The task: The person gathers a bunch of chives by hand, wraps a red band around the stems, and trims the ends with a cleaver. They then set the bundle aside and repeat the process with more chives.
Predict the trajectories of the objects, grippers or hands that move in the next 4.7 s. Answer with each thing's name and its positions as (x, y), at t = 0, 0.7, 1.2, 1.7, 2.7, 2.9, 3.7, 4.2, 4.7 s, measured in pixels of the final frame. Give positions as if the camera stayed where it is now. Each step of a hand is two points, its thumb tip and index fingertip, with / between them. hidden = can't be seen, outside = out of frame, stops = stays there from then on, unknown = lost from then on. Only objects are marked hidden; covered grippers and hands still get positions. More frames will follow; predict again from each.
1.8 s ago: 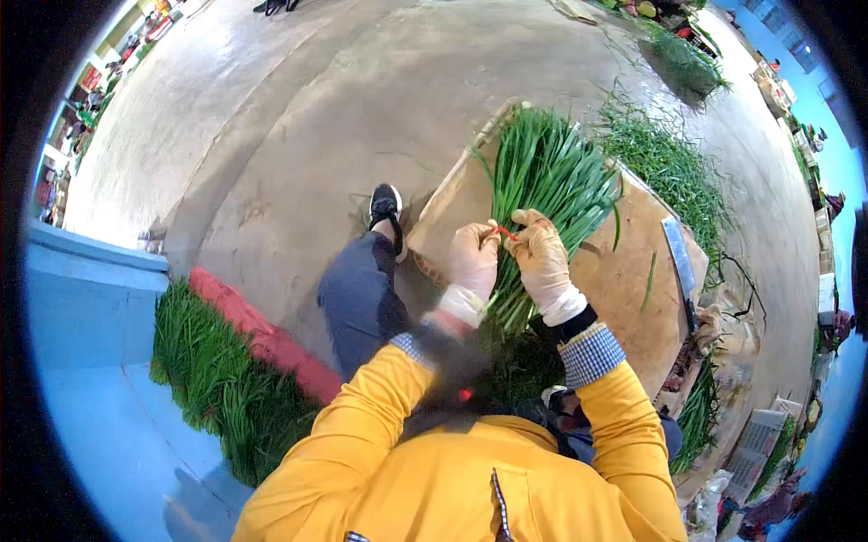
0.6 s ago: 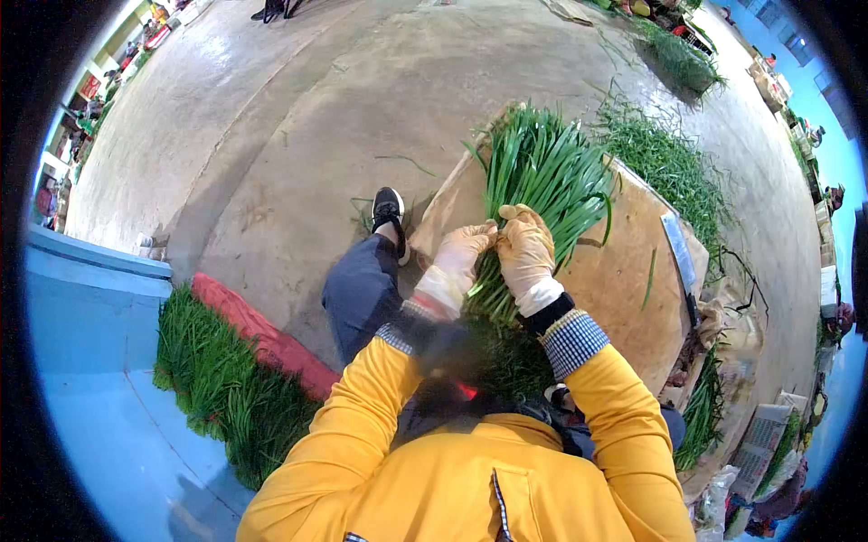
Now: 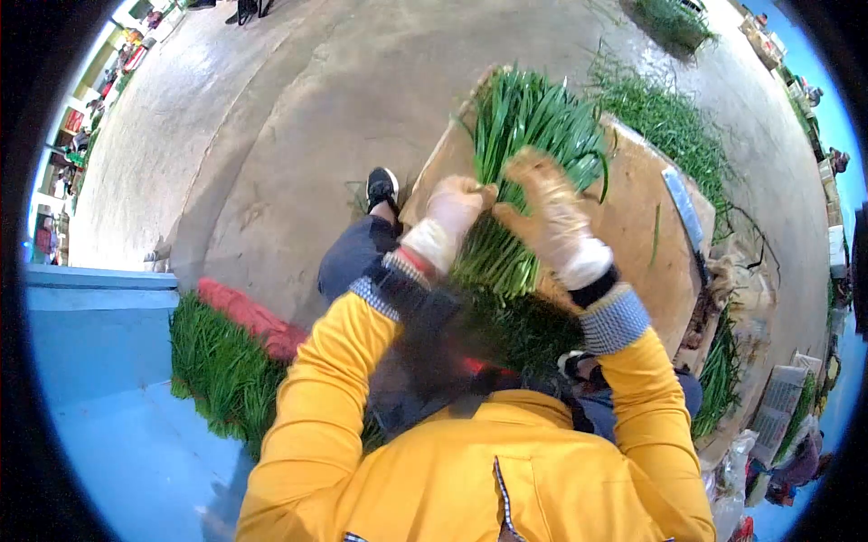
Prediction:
bunch of green chives: (522, 169) (530, 173) (534, 175) (709, 140) (626, 192) (596, 201) (582, 187) (578, 190) (575, 189)
red band: (492, 203) (502, 212) (526, 221) (704, 238) (597, 277) (603, 245) (603, 245) hidden hidden
left hand: (492, 189)/(486, 193) (504, 57)/(526, 21) (546, 168)/(525, 166) (685, 161)/(669, 74) (626, 94)/(606, 85) (528, 78)/(526, 82) (615, 245)/(654, 230) (615, 244)/(641, 234) (614, 246)/(615, 240)
right hand: (504, 207)/(508, 169) (513, 237)/(526, 162) (566, 160)/(559, 167) (738, 181)/(743, 130) (682, 82)/(649, 99) (683, 159)/(689, 153) (622, 265)/(623, 258) (595, 280)/(603, 268) (596, 298)/(602, 284)

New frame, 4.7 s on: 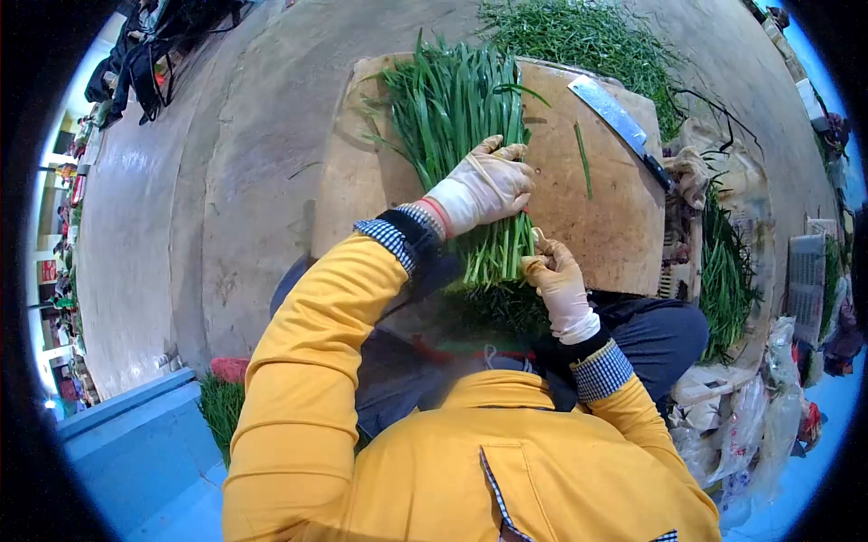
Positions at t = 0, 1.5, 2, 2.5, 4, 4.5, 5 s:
left hand: (523, 195)/(526, 187) (521, 196)/(528, 185) (523, 192)/(527, 184) (523, 195)/(528, 183) (481, 202)/(503, 171) stops
right hand: (524, 259)/(529, 240) (511, 261)/(509, 241) (500, 250)/(503, 240) (511, 336)/(516, 332) (502, 265)/(504, 250) (484, 317)/(482, 314) (491, 264)/(493, 259)

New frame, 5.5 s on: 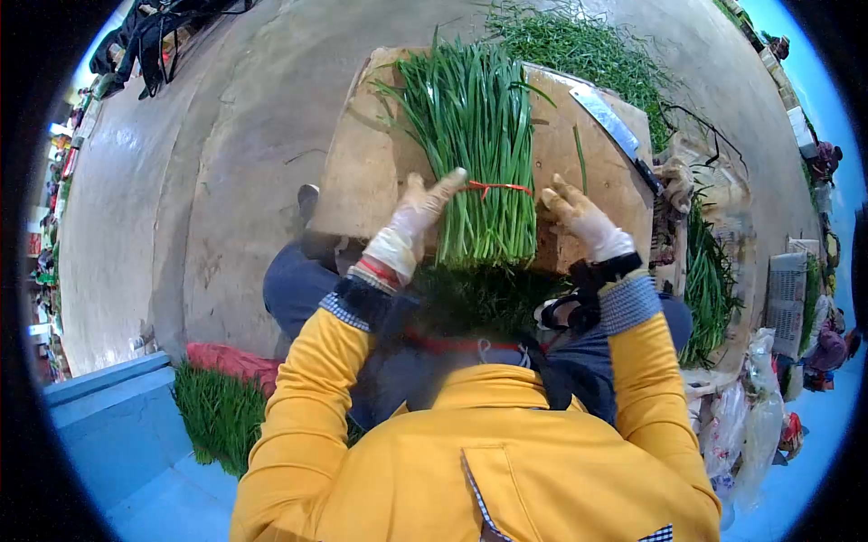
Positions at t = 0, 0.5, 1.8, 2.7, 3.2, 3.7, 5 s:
bunch of green chives: (477, 152) (464, 139) (471, 140) (465, 146) (466, 144) stops
left hand: (456, 168)/(421, 164) (480, 182)/(428, 156) (454, 156)/(404, 124) (483, 208)/(425, 151) (480, 198)/(418, 184) (491, 203)/(450, 177) (501, 213)/(421, 175)
right hand: (546, 186)/(550, 175) (513, 188)/(528, 161) (559, 216)/(559, 201) (511, 218)/(519, 225) (501, 254)/(507, 252) (493, 252)/(494, 253) (501, 250)/(526, 255)

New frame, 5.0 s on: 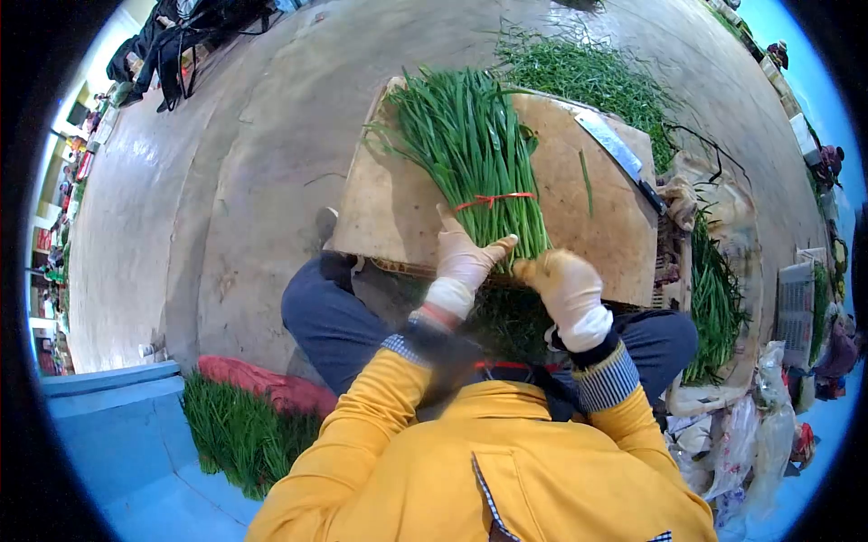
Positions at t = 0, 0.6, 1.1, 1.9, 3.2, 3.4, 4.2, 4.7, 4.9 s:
bunch of green chives: (479, 165) (473, 166) (477, 163) (444, 56) (491, 160) (499, 172) (486, 150) (500, 161) (496, 158)
red band: (494, 198) (494, 198) (489, 207) hidden (494, 231) (504, 215) hidden hidden hidden
left hand: (511, 235)/(436, 200) (468, 207)/(416, 194) (470, 137)/(469, 145) (449, 106)/(487, 86) (465, 84)/(481, 109) (451, 87)/(444, 116) (511, 236)/(523, 150) (546, 233)/(551, 214) (546, 223)/(551, 211)
right hand: (512, 269)/(535, 274) (537, 187)/(552, 198) (485, 140)/(480, 145) (479, 159)/(494, 62) (491, 104)/(484, 115) (538, 106)/(541, 107) (514, 211)/(506, 194) (549, 201)/(543, 192) (549, 202)/(540, 197)

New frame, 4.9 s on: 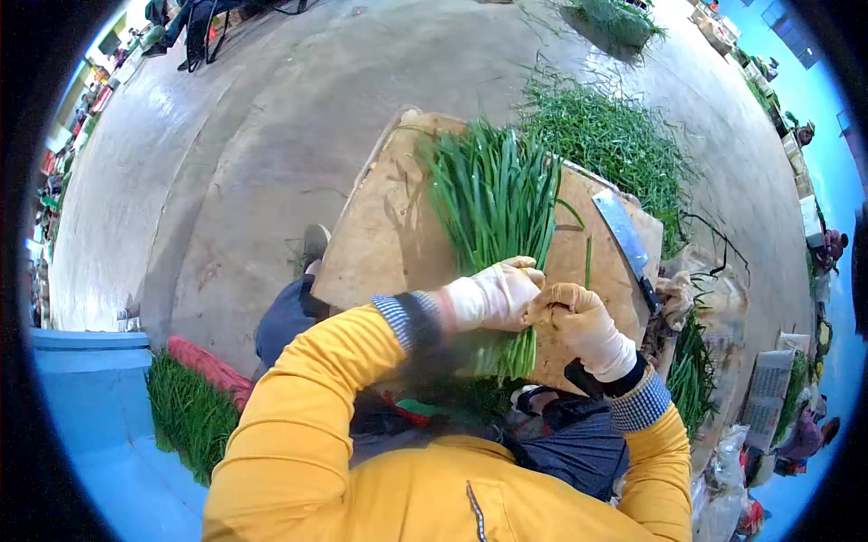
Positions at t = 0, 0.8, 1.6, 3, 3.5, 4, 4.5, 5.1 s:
bunch of green chives: (499, 241) (471, 251) (458, 248) (467, 250) (477, 246) (468, 244) (482, 257) (474, 260)
red band: hidden hidden (490, 350) (523, 330) (528, 320) (532, 311) (506, 319) (485, 328)
left hand: (535, 321)/(543, 308) (517, 338)/(566, 316) (496, 324)/(517, 300) (522, 335)/(563, 283) (517, 336)/(530, 313) (515, 326)/(523, 310) (481, 274)/(489, 241) (472, 293)/(485, 278)
right hand: (543, 309)/(534, 303) (469, 346)/(455, 346) (573, 285)/(561, 243) (508, 323)/(501, 316) (514, 342)/(517, 344) (555, 338)/(562, 334) (582, 321)/(575, 317) (471, 340)/(491, 286)

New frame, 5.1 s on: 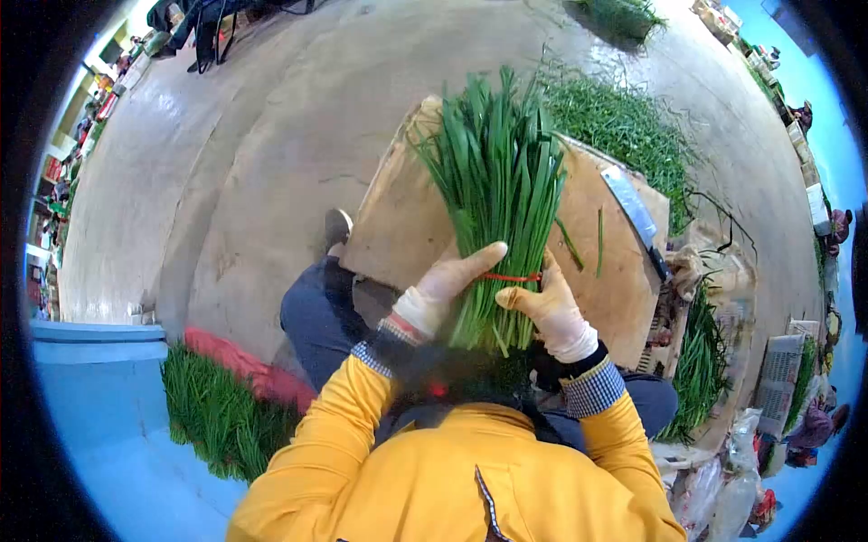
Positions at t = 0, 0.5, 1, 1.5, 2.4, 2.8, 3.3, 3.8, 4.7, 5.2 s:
bunch of green chives: (499, 217) (529, 204) (568, 232) (541, 264) (571, 275) (574, 276) (564, 275) (572, 274) stops
left hand: (499, 243)/(509, 235) (497, 292)/(482, 228) (510, 299)/(512, 225) (495, 321)/(496, 259) (507, 319)/(526, 250) (511, 321)/(531, 253) (493, 319)/(518, 251) (504, 313)/(530, 249) (513, 312)/(533, 250) (504, 316)/(527, 252)
right hand: (499, 290)/(514, 242) (636, 260)/(636, 250) (694, 179)/(704, 137) (628, 196)/(624, 185) (715, 257)/(715, 242) (686, 257)/(671, 248) (696, 216)/(694, 218) (652, 247)/(647, 229) (634, 299)/(637, 297) (653, 251)/(660, 253)

